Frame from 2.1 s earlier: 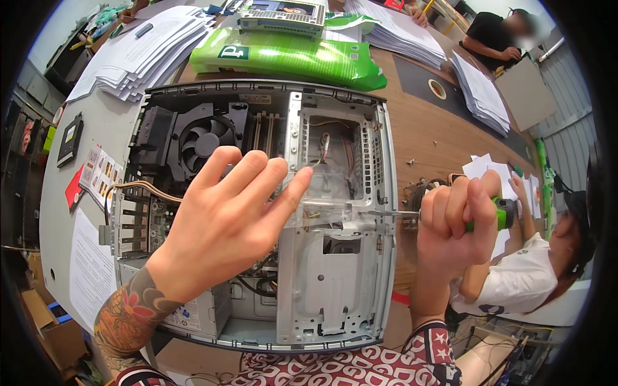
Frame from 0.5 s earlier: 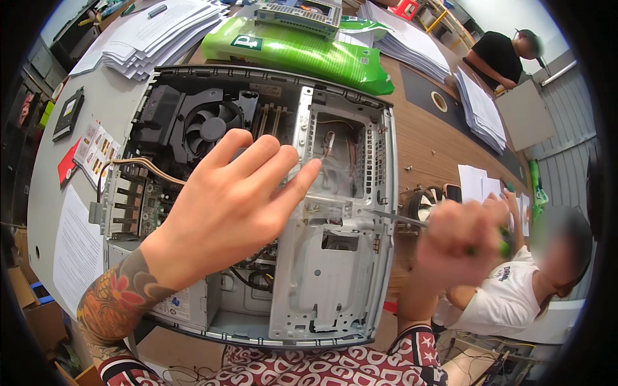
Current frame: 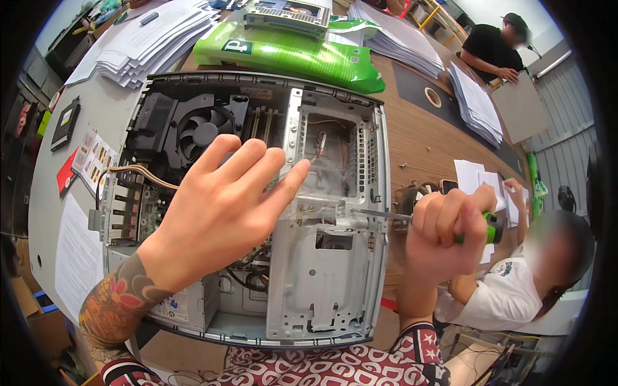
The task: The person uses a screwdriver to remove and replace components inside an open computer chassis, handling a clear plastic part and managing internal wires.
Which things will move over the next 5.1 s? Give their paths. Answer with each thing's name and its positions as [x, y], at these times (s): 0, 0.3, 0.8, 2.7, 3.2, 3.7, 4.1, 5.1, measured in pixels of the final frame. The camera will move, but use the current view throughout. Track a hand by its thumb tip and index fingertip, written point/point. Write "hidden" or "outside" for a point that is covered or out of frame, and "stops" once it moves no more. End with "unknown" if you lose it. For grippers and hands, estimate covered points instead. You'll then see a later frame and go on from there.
green and black screwdriver: [439, 222] [452, 226] [439, 224] [459, 172] [469, 188] [462, 180] [486, 192] [458, 174]
right hand: [469, 207]/[467, 221] [489, 218]/[485, 229] [466, 219]/[466, 229] [469, 132]/[444, 147] [432, 137]/[434, 162] [429, 139]/[435, 165] [489, 153]/[476, 164] [424, 160]/[436, 186]

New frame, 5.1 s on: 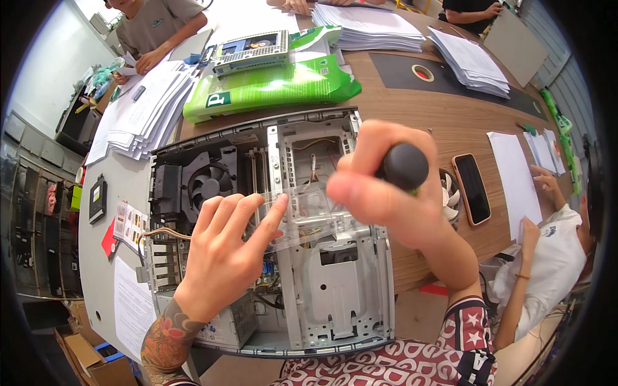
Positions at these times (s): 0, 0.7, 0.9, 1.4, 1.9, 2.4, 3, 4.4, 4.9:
green and black screwdriver: [400, 177] [414, 186] [424, 198] [411, 221] [403, 145] [420, 179] [473, 166] [439, 162] [431, 181]
clear plastic blister tray: [297, 218] [299, 217] [300, 217] [296, 217] [301, 219] [301, 217] [276, 165] [275, 163] [298, 222]
left hand: [270, 233]/[284, 201] [269, 231]/[286, 198] [271, 231]/[284, 198] [270, 231]/[285, 201] [272, 231]/[286, 198] [271, 233]/[285, 200] [238, 206]/[233, 166] [236, 211]/[214, 170] [263, 238]/[284, 214]
right hand: [346, 181]/[381, 195] [387, 237]/[411, 210] [394, 267]/[415, 224] [383, 276]/[406, 241] [382, 157]/[398, 165] [384, 214]/[407, 206] [516, 147]/[511, 151] [388, 176]/[381, 156] [372, 195]/[369, 176]

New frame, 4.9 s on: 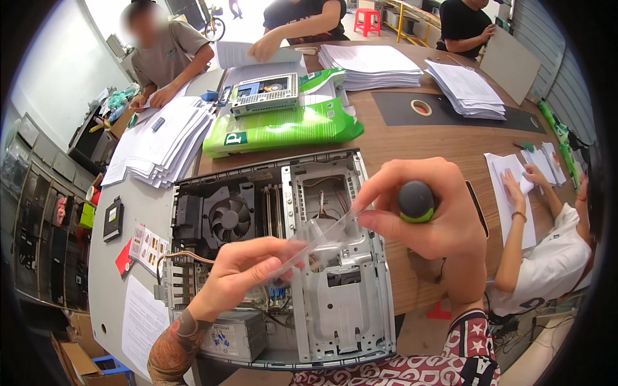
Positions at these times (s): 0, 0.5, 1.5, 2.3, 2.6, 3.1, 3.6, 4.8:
green and black screwdriver: [413, 208] [416, 227] [400, 191] [457, 170] [477, 172] [463, 177] [431, 194] [486, 175]
clear plastic blister tray: [309, 246] [315, 256] [311, 238] [304, 272] [312, 246] [309, 262] [302, 262] [320, 214]
left hand: [279, 260]/[297, 241] [285, 270]/[308, 262] [284, 277]/[288, 235] [263, 273]/[271, 256] [263, 264]/[252, 231] [253, 246]/[250, 243] [248, 230]/[249, 226] outside
right hand: [366, 223]/[364, 208] [367, 239]/[368, 228] [369, 193]/[374, 193] [434, 152]/[445, 169] [448, 158]/[459, 169] [431, 166]/[445, 180] [389, 193]/[402, 214] [468, 141]/[472, 163]

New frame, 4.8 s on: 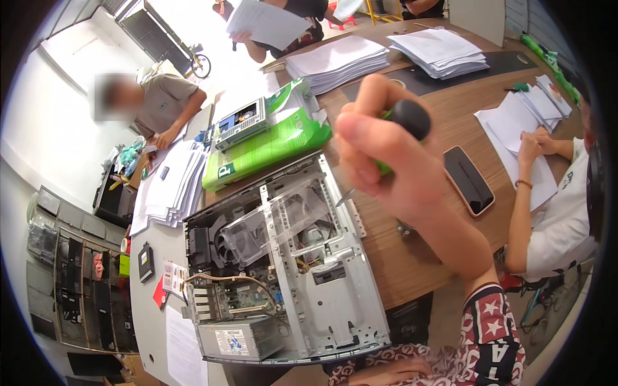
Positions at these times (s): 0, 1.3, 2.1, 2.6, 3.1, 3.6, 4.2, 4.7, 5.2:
green and black screwdriver: [388, 145] [402, 150] [400, 162] [421, 157] [413, 155] [392, 168] [357, 173] [327, 189] [317, 205]
clear plastic blister tray: [275, 224] [275, 224] [275, 224] [275, 224] [256, 208] [269, 246] [268, 229] [266, 242] [266, 241]
left hand: [389, 382]/[392, 385] [390, 371]/[393, 374] outside [269, 264]/[245, 221] [244, 241]/[231, 216] [256, 244]/[261, 232] [258, 243]/[248, 227] stops
right hand: [342, 121]/[368, 138] [383, 110]/[403, 131] [403, 99]/[416, 131] [463, 82]/[465, 121] [463, 80]/[467, 115] [412, 108]/[422, 129] [372, 109]/[392, 136] [297, 185]/[327, 189] [283, 214]/[314, 215]

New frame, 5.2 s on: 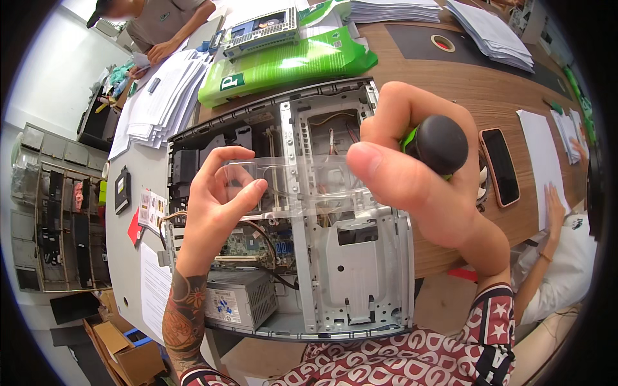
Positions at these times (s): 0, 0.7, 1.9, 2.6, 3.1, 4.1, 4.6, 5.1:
green and black screwdriver: [425, 152] [459, 135] [460, 146] [427, 148] [436, 159] [420, 177] [413, 200] [413, 199]
clear plastic blister tray: [295, 186] [294, 183] [292, 184] [296, 185] [294, 185] [315, 187] [337, 170] [326, 167]
left hand: [262, 184]/[252, 156] [261, 184]/[249, 156] [253, 180]/[239, 156] [261, 185]/[243, 158] [262, 187]/[245, 165] [276, 196]/[252, 169] [284, 220]/[262, 161] [291, 213]/[261, 147]
right hand: [361, 153]/[408, 165] [412, 128]/[437, 132] [403, 146]/[437, 148] [366, 162]/[411, 160] [401, 193]/[427, 178] [403, 256]/[424, 214] [389, 281]/[408, 226] [406, 217]/[433, 180]

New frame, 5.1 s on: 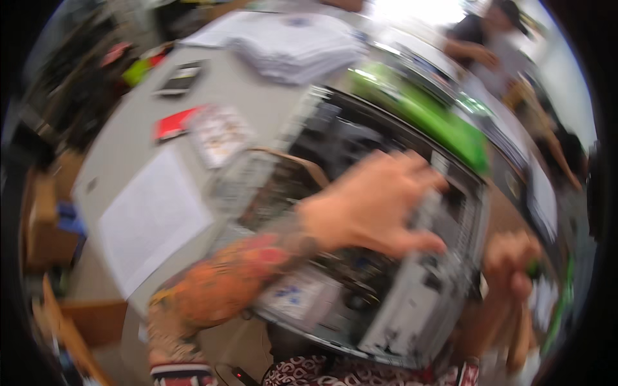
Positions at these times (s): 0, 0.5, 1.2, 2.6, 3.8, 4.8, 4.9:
green and black screwdriver: [522, 273] [520, 274] [543, 242] [532, 208] [531, 218] [526, 211] [528, 213]
clear plastic blister tray: [416, 220] [400, 213] stops
left hand: [427, 247]/[430, 184] [424, 176]/[433, 149] [517, 236]/[524, 235] [568, 120]/[549, 126] [564, 153]/[545, 167] [559, 148]/[545, 143] [564, 154]/[547, 151]
right hand: [513, 281]/[518, 271] [514, 279]/[511, 280] [574, 256]/[567, 239] [517, 231]/[522, 202] [504, 248]/[511, 228] [498, 240]/[501, 223] [499, 242]/[503, 224]

